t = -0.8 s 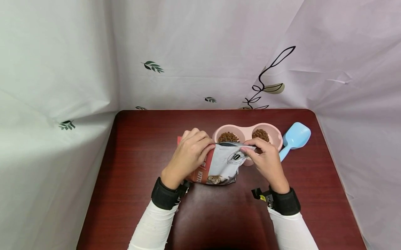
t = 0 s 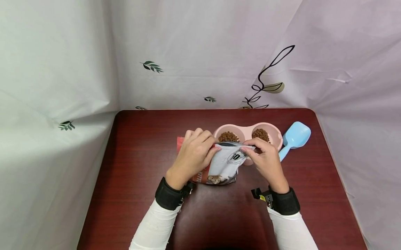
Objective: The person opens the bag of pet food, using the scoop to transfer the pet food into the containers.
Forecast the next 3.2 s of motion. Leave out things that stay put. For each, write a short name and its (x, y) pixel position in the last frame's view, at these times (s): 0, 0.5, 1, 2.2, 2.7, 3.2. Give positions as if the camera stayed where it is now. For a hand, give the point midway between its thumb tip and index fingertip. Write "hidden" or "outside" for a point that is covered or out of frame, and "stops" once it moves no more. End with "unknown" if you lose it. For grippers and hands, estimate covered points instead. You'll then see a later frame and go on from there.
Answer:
left hand: (220, 146) (222, 146) (227, 146) (226, 148) (232, 148) (236, 150)

